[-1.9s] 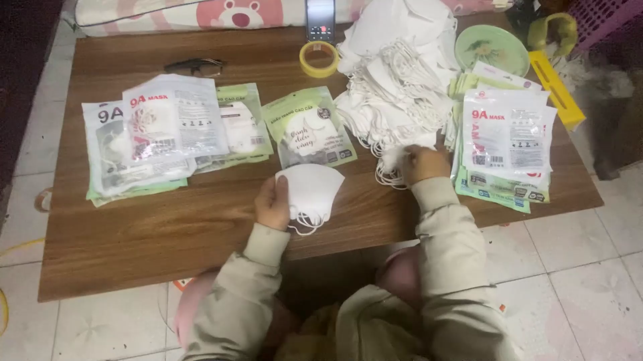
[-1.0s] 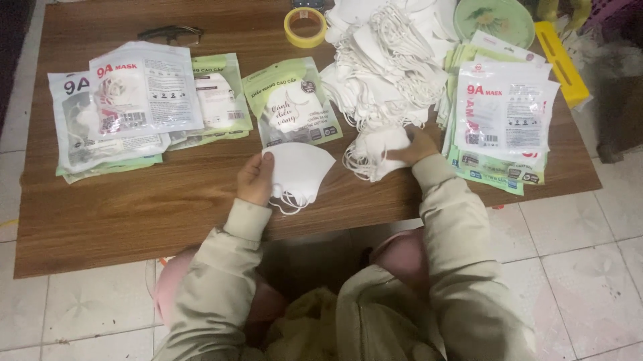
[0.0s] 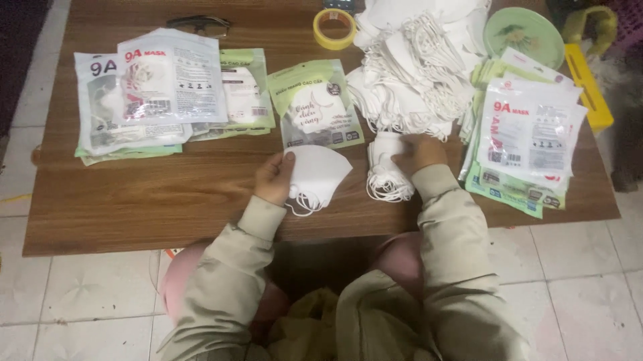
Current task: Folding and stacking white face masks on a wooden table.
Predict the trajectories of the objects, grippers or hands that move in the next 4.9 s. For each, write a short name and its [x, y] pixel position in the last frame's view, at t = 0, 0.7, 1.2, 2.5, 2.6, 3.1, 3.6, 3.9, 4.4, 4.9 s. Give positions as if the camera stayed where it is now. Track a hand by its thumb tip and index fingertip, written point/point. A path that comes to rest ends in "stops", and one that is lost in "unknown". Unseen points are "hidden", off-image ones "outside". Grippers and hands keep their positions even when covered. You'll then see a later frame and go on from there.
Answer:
small bundle of white masks: [389, 164] [391, 151] stops
single white mask: hidden [390, 155] [334, 183] hidden hidden hidden hidden hidden hidden hidden
single white mask: hidden hidden hidden hidden hidden hidden [351, 180] [339, 185] [335, 183] hidden
left hand: [294, 154]/[298, 153] [298, 153]/[305, 153] [306, 157]/[316, 159] [305, 159]/[308, 157] [306, 160]/[307, 157] [306, 162]/[309, 159] [310, 160]/[310, 156] [312, 165]/[318, 162] [312, 164]/[315, 160] [306, 162]/[310, 158]
right hand: [396, 157]/[401, 138] [406, 134]/[407, 130] [336, 159]/[339, 154] [394, 157]/[398, 141] [395, 156]/[399, 140] [399, 144]/[397, 140] [353, 161]/[357, 152] [340, 166]/[344, 160] [342, 163]/[343, 156] [396, 159]/[398, 145]

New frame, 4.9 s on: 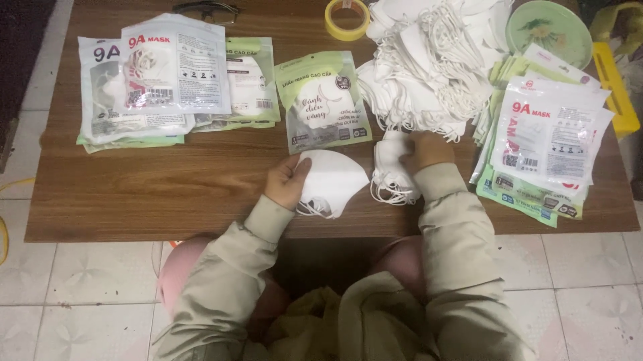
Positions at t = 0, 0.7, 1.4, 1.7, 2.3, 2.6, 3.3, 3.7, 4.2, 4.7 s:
single white mask: hidden [395, 165] [338, 183] [337, 184] [339, 182] hidden hidden hidden hidden hidden
single white mask: hidden hidden hidden hidden hidden hidden [379, 165] [339, 196] hidden hidden
left hand: [310, 160]/[314, 156] [306, 157]/[311, 154] [311, 157]/[321, 157] [327, 168]/[326, 160] [320, 174]/[329, 166] [313, 171]/[322, 157] [312, 168]/[318, 154] [333, 169]/[332, 166] [315, 162]/[315, 162] [314, 157]/[311, 156]
right hand: [404, 159]/[407, 145] [396, 153]/[401, 144] [335, 173]/[341, 164] [332, 173]/[338, 163] [341, 168]/[347, 161] [397, 160]/[401, 144] [388, 146]/[393, 134] [334, 173]/[337, 168] [398, 165]/[406, 143] [405, 149]/[405, 140]

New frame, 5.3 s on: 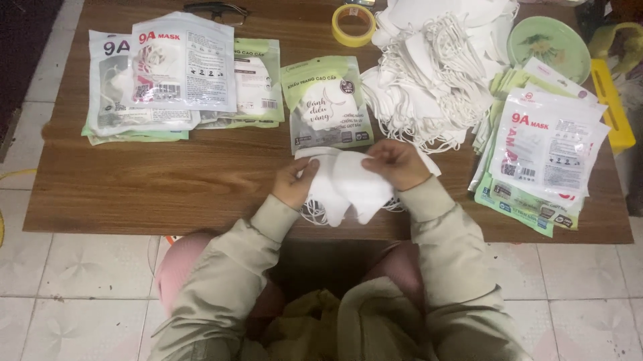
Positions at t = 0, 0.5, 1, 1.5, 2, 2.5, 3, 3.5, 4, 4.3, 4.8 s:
single white mask: [361, 185] [344, 189] [341, 192] hidden hidden hidden hidden hidden hidden hidden hidden
single white mask: hidden hidden hidden hidden [388, 167] [378, 172] [340, 192] hidden hidden hidden hidden
left hand: [321, 163]/[326, 161] [317, 164]/[323, 164] [328, 166]/[331, 165] [311, 161]/[316, 158] [312, 159]/[315, 156] [305, 157]/[310, 154] [325, 166]/[327, 164] [312, 161]/[311, 156] stops
right hand: [359, 165]/[362, 156] [343, 167]/[347, 162] [341, 168]/[343, 163] [398, 168]/[402, 151] [397, 166]/[399, 154] [379, 155]/[385, 147] [339, 170]/[342, 166] [399, 167]/[406, 147] [400, 168]/[403, 151] [400, 170]/[401, 155] [400, 168]/[401, 149]

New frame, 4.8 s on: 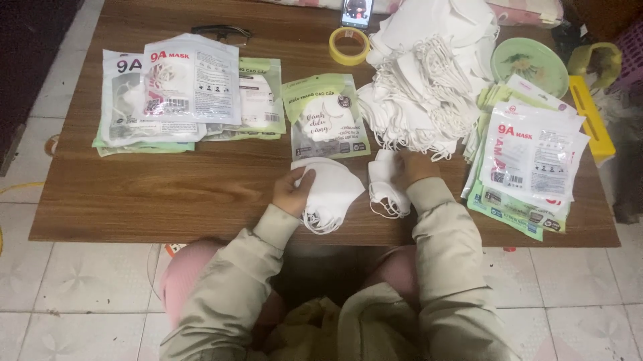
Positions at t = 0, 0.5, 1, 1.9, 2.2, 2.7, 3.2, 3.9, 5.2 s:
stack of folded white masks: [331, 190] [330, 187] [323, 178] [265, 154] [255, 157] [261, 157] [316, 182] [328, 187] [325, 182]
green Cánh diều vàng mask packet: [325, 117] [322, 118] [319, 110] [194, 80] [159, 82] [150, 86] stops
left hand: [312, 171]/[314, 169] [312, 171]/[311, 169] [303, 163]/[304, 161] [239, 158]/[244, 152] [227, 156]/[234, 148] [237, 156]/[237, 149] [302, 164]/[302, 163] [316, 169]/[314, 168] [303, 163]/[305, 158]
right hand: [397, 180]/[397, 162] [356, 167]/[354, 141] [343, 138]/[341, 112] [250, 98]/[242, 74] [204, 118]/[190, 94] [247, 134]/[256, 115] [387, 177]/[400, 157] [392, 174]/[397, 153] [400, 149]/[400, 142]

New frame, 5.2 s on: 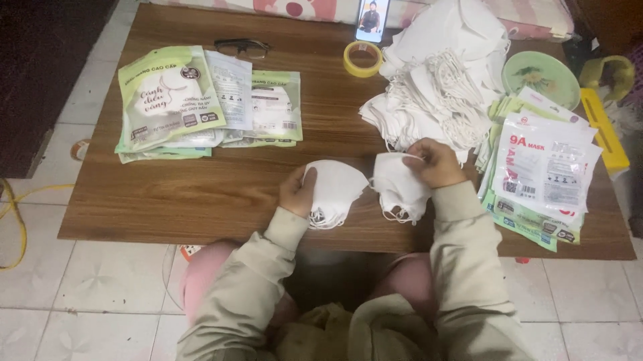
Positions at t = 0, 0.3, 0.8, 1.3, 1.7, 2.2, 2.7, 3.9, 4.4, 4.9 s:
stack of folded white masks: [335, 189] [332, 189] [331, 190] [340, 193] [298, 164] [293, 164] [331, 183] [331, 187] [342, 193] [338, 191]
single white mask: [400, 182] [369, 188] [350, 198] [344, 193] hidden hidden hidden hidden hidden hidden
small bunch of white masks: hidden hidden hidden hidden [324, 196] [364, 195] hidden hidden hidden hidden
left hand: [314, 170]/[315, 166] [323, 168]/[325, 164] [319, 167]/[322, 164] [331, 177]/[329, 171] [279, 153]/[271, 144] [264, 152]/[259, 147] [305, 170]/[311, 159] [323, 174]/[324, 172] [326, 174]/[329, 173] [319, 172]/[324, 173]
right hand: [407, 159]/[408, 151] [366, 168]/[368, 159] [352, 176]/[354, 171] [347, 173]/[349, 169] [324, 192]/[339, 166] [373, 190]/[378, 167] [419, 174]/[420, 159] [396, 169]/[395, 157] [406, 183]/[412, 155] [420, 169]/[418, 156]

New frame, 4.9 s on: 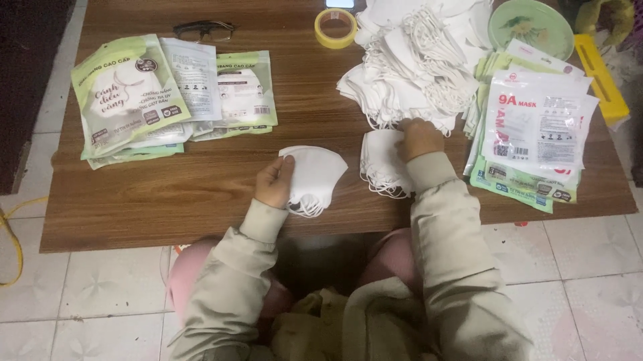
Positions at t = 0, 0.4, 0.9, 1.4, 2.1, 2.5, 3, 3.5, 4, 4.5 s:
stack of folded white masks: [314, 175] [302, 169] [312, 177] [314, 173] [316, 175] [306, 172] [309, 179] [314, 177] [316, 177] [306, 175]
single white mask: [385, 155] [360, 156] [323, 176] hidden hidden hidden hidden hidden hidden hidden
single white mask: hidden hidden hidden hidden [381, 156] [371, 141] [321, 180] hidden hidden hidden
single white mask: hidden hidden hidden hidden hidden hidden hidden hidden [378, 160] [355, 159]
left hand: [292, 158]/[299, 158] [281, 155]/[285, 153] [299, 156]/[307, 158] [298, 157]/[300, 156] [295, 158]/[298, 157] [285, 157]/[287, 156] [296, 158]/[299, 160] [296, 163]/[297, 159] [297, 160]/[296, 158] [291, 159]/[287, 159]
right hand: [401, 142]/[399, 129] [369, 139]/[369, 129] [326, 158]/[327, 153] [390, 146]/[393, 131] [391, 153]/[393, 133] [385, 121]/[388, 113] [322, 160]/[322, 151] [380, 153]/[382, 133] [388, 151]/[386, 135] [365, 135]/[368, 130]

